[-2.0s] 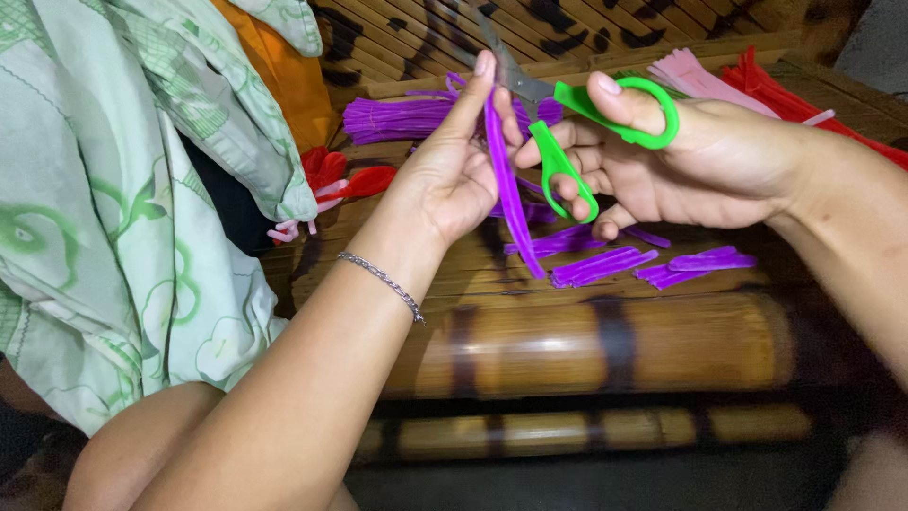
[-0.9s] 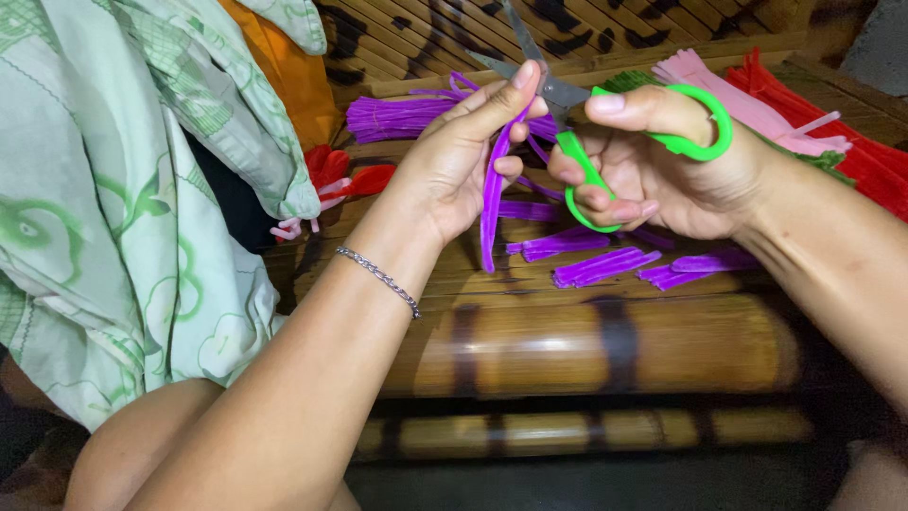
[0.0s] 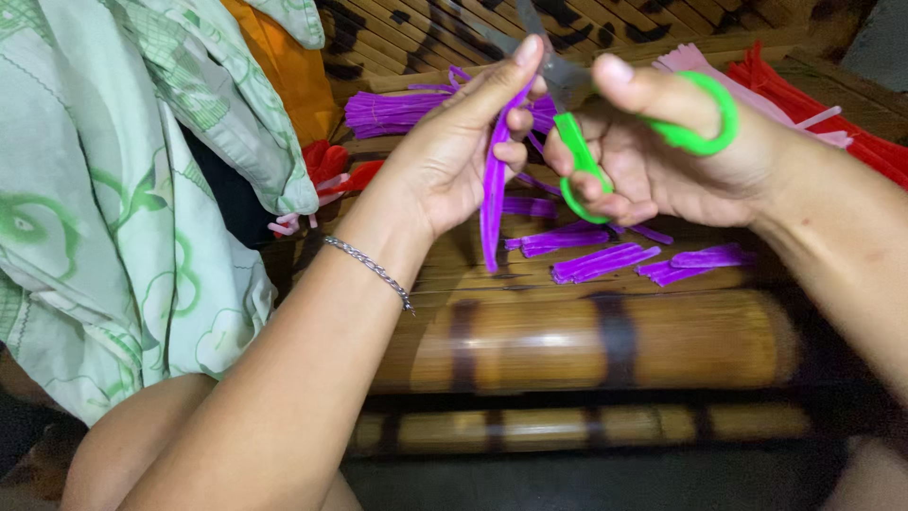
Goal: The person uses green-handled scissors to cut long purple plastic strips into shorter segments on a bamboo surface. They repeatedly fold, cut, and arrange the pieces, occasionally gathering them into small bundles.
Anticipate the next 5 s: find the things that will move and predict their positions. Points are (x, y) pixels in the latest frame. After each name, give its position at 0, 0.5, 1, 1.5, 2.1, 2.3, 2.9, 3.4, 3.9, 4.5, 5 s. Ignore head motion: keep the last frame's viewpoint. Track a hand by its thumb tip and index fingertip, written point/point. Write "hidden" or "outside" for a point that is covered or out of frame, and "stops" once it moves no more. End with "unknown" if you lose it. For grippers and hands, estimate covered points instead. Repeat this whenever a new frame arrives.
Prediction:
green-handled scissors: (573, 94) (589, 121) (687, 128) (686, 140) (671, 178) (659, 183) (656, 204) stops
purple pipe cleaner: (495, 173) (432, 182) (386, 226) stops
purple pipe cleaner: (531, 180) (531, 180) (531, 180) (534, 182) (532, 153) (507, 93) outside (532, 100) (530, 180) (580, 201) (577, 194)
left hand: (520, 51)/(533, 69) (489, 78)/(490, 109) (445, 180)/(432, 182) (460, 160)/(464, 151) (452, 131)/(454, 123) (409, 76)/(414, 82) (297, 14)/(310, 17) (422, 96)/(435, 81) (374, 86)/(413, 60) (516, 78)/(541, 56) (520, 71)/(537, 43)
right hand: (618, 59)/(570, 171) (631, 76)/(581, 213) (664, 128)/(693, 152) (669, 193)/(691, 149) (648, 215)/(691, 191) (646, 219)/(678, 196) (625, 179)/(621, 184) (641, 67)/(623, 74) (640, 83)/(631, 68) (535, 99)/(538, 47) (554, 116)/(551, 74)

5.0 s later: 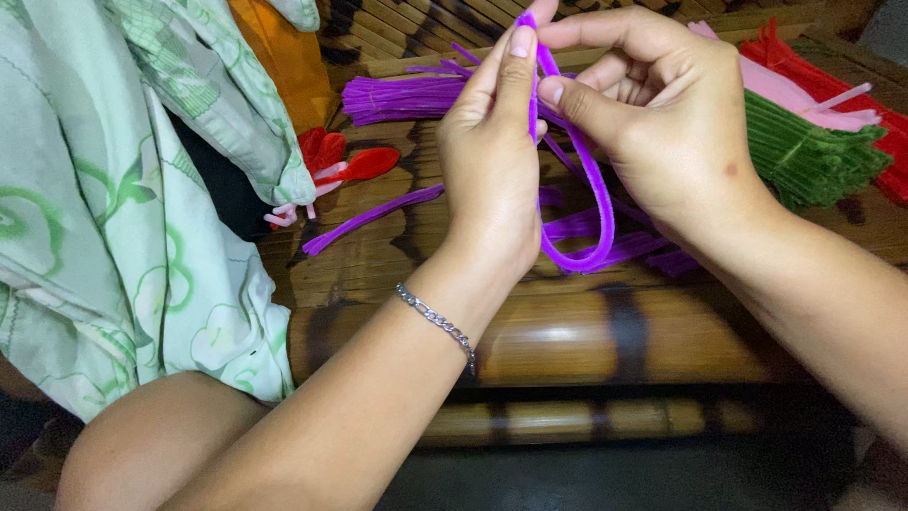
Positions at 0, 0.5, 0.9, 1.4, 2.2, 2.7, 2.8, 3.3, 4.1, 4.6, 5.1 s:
green-handled scissors: (670, 192) (670, 192) (670, 192) (670, 192) (670, 192) (670, 192) (670, 192) (670, 192) (670, 192) (667, 181) (676, 141)
purple pipe cleaner: (585, 177) (597, 170) (612, 167) (568, 167) (396, 111) (445, 137) (446, 137) (442, 134) (513, 129) (437, 141) (452, 165)
left hand: (519, 40)/(539, 9) (525, 42)/(553, 15) (548, 56)/(575, 36) (525, 25)/(558, 6) (300, 11)/outside (351, 39)/(354, 18) (351, 44)/(355, 23) (358, 74)/(356, 54) (498, 46)/(500, 21) (452, 81)/(479, 83) (449, 93)/(465, 73)
right hand: (557, 91)/(554, 43) (566, 88)/(553, 60) (575, 74)/(537, 115) (563, 85)/(538, 126) (495, 180)/(486, 213) (493, 165)/(492, 210) (502, 157)/(498, 221) (504, 168)/(523, 202) (571, 103)/(595, 147) (682, 211)/(708, 177) (704, 155)/(692, 153)

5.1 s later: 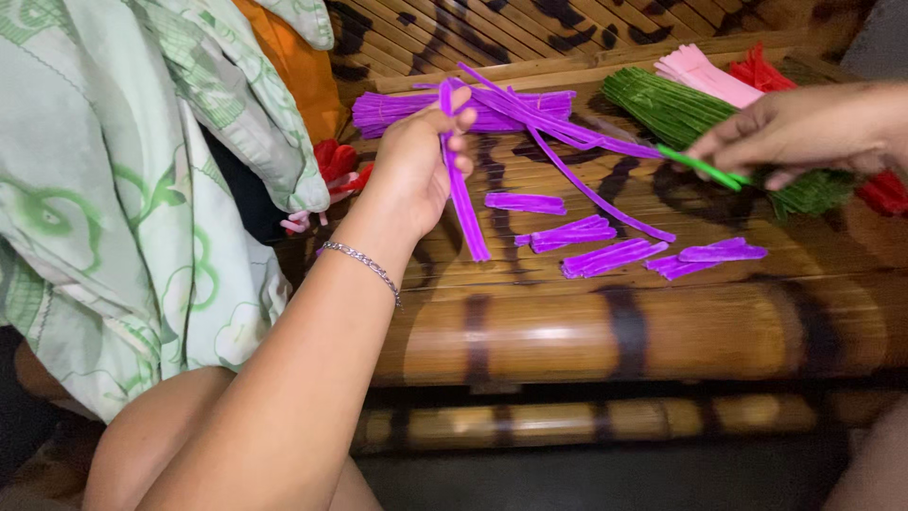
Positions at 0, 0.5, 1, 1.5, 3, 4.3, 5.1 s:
green-handled scissors: (670, 153) (520, 132) (527, 124) (535, 121) (556, 89) (559, 108) (651, 197)
purple pipe cleaner: (457, 177) (473, 168) (473, 166) (476, 173) (500, 168) (460, 180) (406, 197)
left hand: (454, 110)/(469, 91) (457, 93)/(472, 62) (459, 90)/(477, 62) (466, 98)/(482, 72) (495, 58)/(513, 80) (482, 66)/(494, 82) (446, 123)/(456, 131)
right hand: (699, 167)/(687, 165) (556, 128)/(505, 180) (556, 106)/(513, 178) (558, 104)/(517, 178) (597, 52)/(509, 170) (596, 80)/(538, 194) (677, 163)/(683, 154)

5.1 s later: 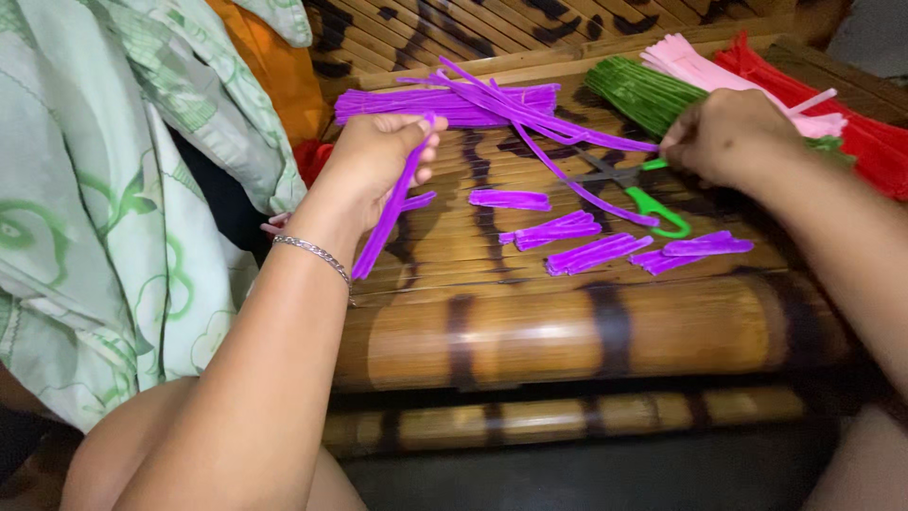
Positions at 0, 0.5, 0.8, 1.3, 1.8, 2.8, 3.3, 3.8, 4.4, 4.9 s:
purple pipe cleaner: (396, 199) (460, 105) (500, 136) (544, 122) (523, 126) (542, 144) (560, 128) (562, 128) (515, 86) (524, 84)
left hand: (434, 124)/(445, 131) (388, 48)/(388, 47) (431, 77)/(436, 79) (454, 158)/(425, 154) (442, 63)/(443, 54) (497, 81)/(496, 72) (525, 79)/(536, 70) (527, 82)/(540, 64) (465, 83)/(468, 83) (471, 87)/(475, 86)
right hand: (668, 160)/(674, 151) (594, 90)/(574, 101) (535, 153)/(515, 159) (580, 136)/(559, 151) (563, 136)/(540, 164) (586, 64)/(572, 55) (566, 71)/(557, 67) (566, 79)/(556, 67) (553, 115)/(558, 76) (558, 94)/(557, 63)

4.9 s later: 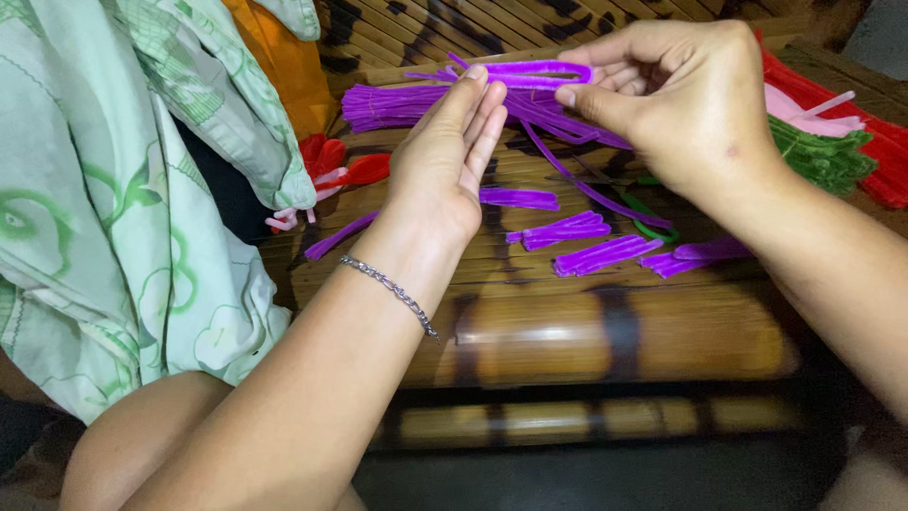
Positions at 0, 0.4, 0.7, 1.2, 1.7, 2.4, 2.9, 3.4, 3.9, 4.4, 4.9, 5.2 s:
purple pipe cleaner: (536, 72) (532, 89) (514, 93) (560, 148) (533, 213) (551, 210) stops
short purple pipe cleaner: (425, 255) (425, 255) (425, 255) (425, 255) (425, 255) (434, 258) (429, 159) (509, 92) (570, 93) (565, 124) (569, 143) (567, 146)
long purple pipe cleaner: (582, 185) (582, 185) (582, 185) (582, 185) (582, 185) (575, 186) (636, 37) (619, 171) stops
left hand: (477, 77)/(481, 77) (472, 86)/(485, 76) (466, 93)/(480, 76) (499, 186)/(504, 158) (491, 190)/(478, 171) (436, 249)/(408, 259) (419, 152)/(422, 161) (479, 102)/(481, 119) (492, 107)/(497, 97) (473, 111)/(476, 106) (528, 102)/(531, 89) (529, 101)/(529, 82)
right hand: (569, 86)/(568, 53) (570, 97)/(570, 69) (564, 96)/(563, 80) (600, 144)/(592, 130) (560, 215)/(553, 190) (598, 223)/(614, 216) (739, 28)/(741, 39) (643, 62)/(632, 47) (635, 67)/(604, 71) (618, 78)/(600, 72) (566, 111)/(562, 91) (561, 107)/(557, 93)

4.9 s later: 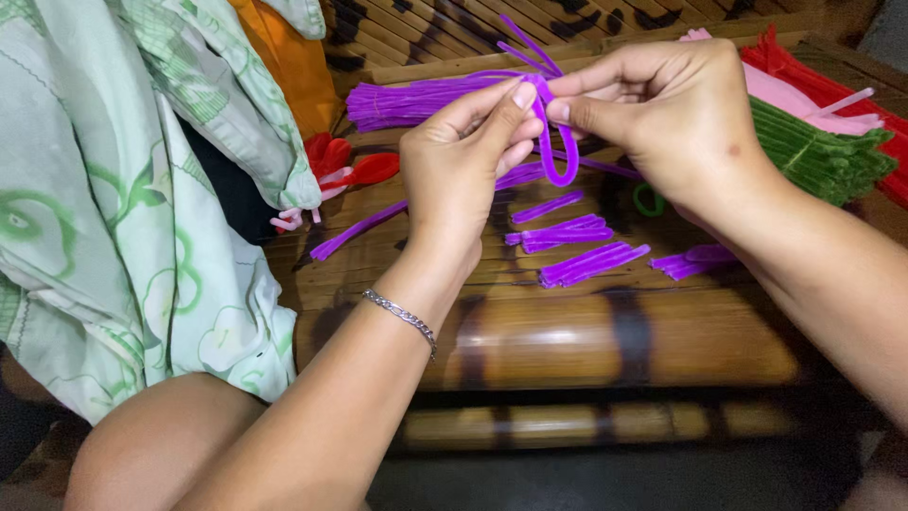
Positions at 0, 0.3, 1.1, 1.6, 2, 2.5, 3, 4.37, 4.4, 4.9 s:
purple pipe cleaner: (372, 219) (372, 219) (372, 219) (372, 219) (372, 219) (372, 219) (372, 219) (389, 163) (392, 155) (512, 130)
short purple pipe cleaner: (556, 136) (556, 138) (530, 113) (528, 114) (520, 114) (531, 104) (523, 124) (541, 181) stops
left hand: (522, 96)/(526, 82) (522, 94)/(523, 75) (474, 102)/(479, 105) (466, 114)/(471, 121) (463, 111)/(478, 118) (471, 112)/(502, 104) (468, 129)/(499, 125) (387, 169)/(381, 165) (389, 160)/(385, 158) (513, 143)/(510, 141)
right hand: (561, 104)/(557, 83) (556, 100)/(551, 85) (543, 142)/(543, 87) (549, 121)/(552, 96) (558, 109)/(562, 100) (579, 106)/(577, 91) (579, 107)/(572, 89) (580, 141)/(571, 143) (578, 140)/(569, 141) (583, 96)/(564, 95)

